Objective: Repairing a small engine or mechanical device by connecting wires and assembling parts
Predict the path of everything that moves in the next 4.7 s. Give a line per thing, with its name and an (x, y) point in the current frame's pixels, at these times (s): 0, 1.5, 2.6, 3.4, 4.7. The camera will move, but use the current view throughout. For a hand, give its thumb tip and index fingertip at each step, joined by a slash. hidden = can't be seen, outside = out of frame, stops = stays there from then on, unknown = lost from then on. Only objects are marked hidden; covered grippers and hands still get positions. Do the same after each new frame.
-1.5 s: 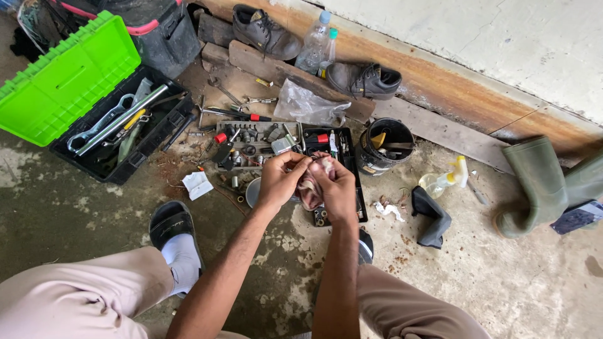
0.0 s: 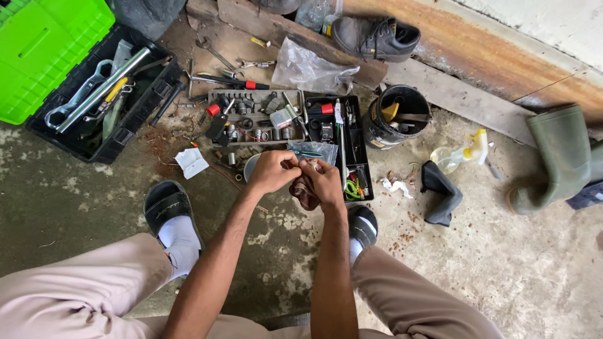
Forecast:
clear zip bag of O-rings: (314, 153) (314, 153) (309, 146) (306, 139) (315, 135)
left hand: (302, 168)/(300, 168) (325, 174)/(323, 172) (326, 168)/(326, 165) (323, 165)/(320, 162) (315, 155)/(313, 154)
right hand: (296, 162)/(300, 162) (332, 183)/(332, 183) (331, 163)/(331, 163) (324, 158)/(325, 157) (328, 148)/(326, 147)

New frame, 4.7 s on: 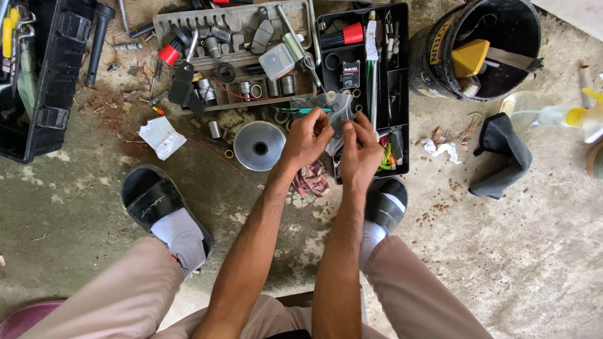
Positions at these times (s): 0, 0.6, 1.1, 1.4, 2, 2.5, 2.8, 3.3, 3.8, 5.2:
clear zip bag of O-rings: (330, 115) (338, 109) (386, 114) (382, 111) (376, 123) (378, 124) (377, 123) (377, 124) (358, 109) (261, 177)
small teal-handled tool: (307, 110) (307, 110) (307, 110) (313, 109) (310, 133) (310, 133) (310, 133) (310, 133) (310, 133) hidden
left hand: (330, 129)/(327, 127) (341, 121)/(340, 120) (281, 102)/(282, 99) (303, 128)/(304, 107) (298, 123)/(300, 104) (298, 111)/(296, 89) (302, 103)/(301, 99) (286, 95)/(283, 93) (271, 102)/(270, 97) (250, 163)/(250, 148)
right hand: (350, 125)/(346, 121) (333, 133)/(334, 124) (395, 133)/(395, 127) (397, 132)/(395, 124) (389, 140)/(400, 135) (376, 145)/(393, 139) (378, 142)/(386, 136) (381, 141)/(388, 136) (371, 127)/(367, 118) (262, 170)/(270, 172)

